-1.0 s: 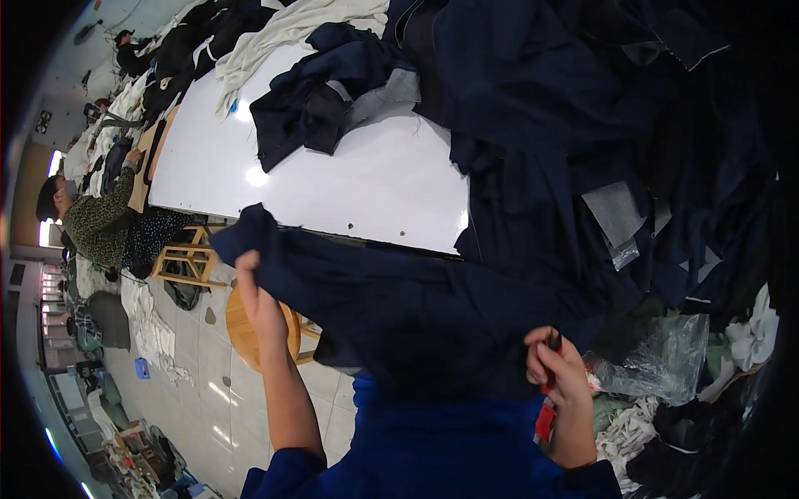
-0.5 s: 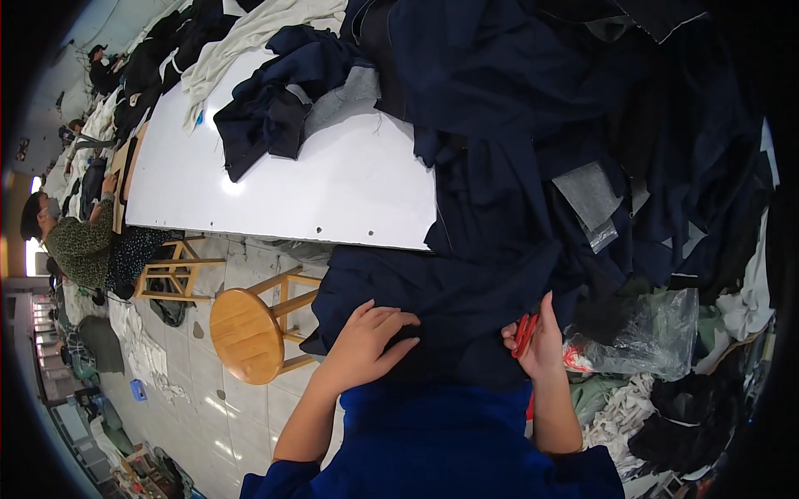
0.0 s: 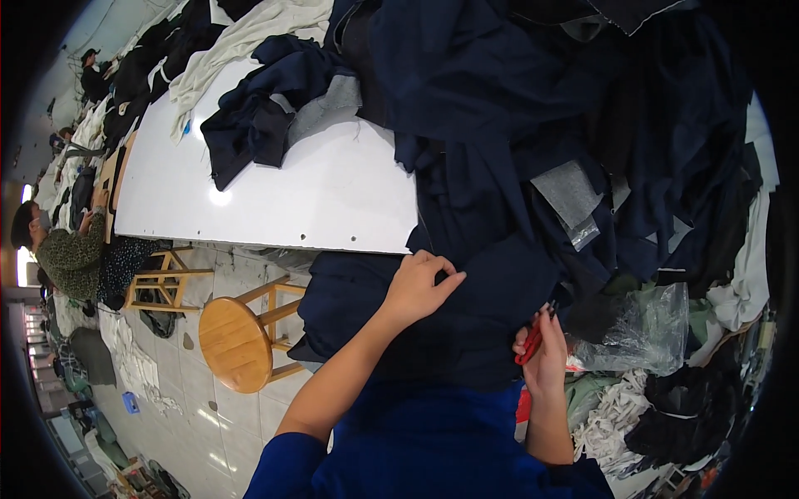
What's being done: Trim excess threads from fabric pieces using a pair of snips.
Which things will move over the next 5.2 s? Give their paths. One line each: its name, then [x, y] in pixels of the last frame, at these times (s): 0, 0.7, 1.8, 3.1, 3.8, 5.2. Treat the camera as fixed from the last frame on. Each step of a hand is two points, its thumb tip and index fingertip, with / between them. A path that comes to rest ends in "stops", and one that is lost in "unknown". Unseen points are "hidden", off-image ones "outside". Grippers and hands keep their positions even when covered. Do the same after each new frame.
red thread snips: [533, 339] [534, 324] [502, 328] [526, 327] [521, 320] [520, 320]
navy fabric piece: [424, 318] [425, 317] [423, 313] [423, 309] [420, 306] [416, 303]
left hand: [451, 274]/[445, 265] [464, 287]/[470, 273] [474, 315]/[480, 308] [476, 334]/[483, 320] [468, 328]/[476, 316] [471, 347]/[477, 336]
right hand: [545, 314]/[536, 302] [523, 325]/[534, 290] [484, 331]/[497, 314] [493, 331]/[497, 320] [504, 329]/[523, 296] [487, 320]/[489, 305]

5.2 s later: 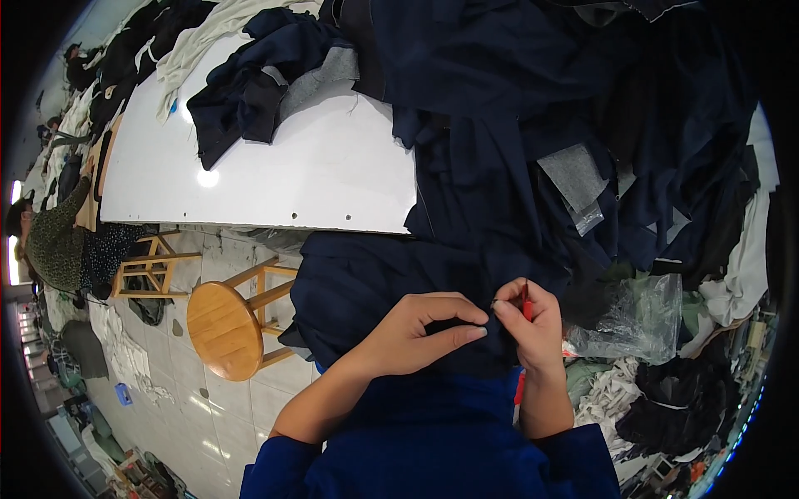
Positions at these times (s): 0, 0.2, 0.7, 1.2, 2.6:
red thread snips: [527, 306] [504, 302] [501, 319] [492, 318] [487, 321]
left hand: [478, 335]/[484, 323] [476, 330]/[481, 318] [457, 299]/[467, 283] [456, 301]/[467, 286] [432, 297]/[450, 292]
right hand: [493, 305]/[494, 290] [476, 303]/[476, 298] [484, 322]/[499, 287] [476, 318]/[491, 280] [472, 327]/[480, 288]

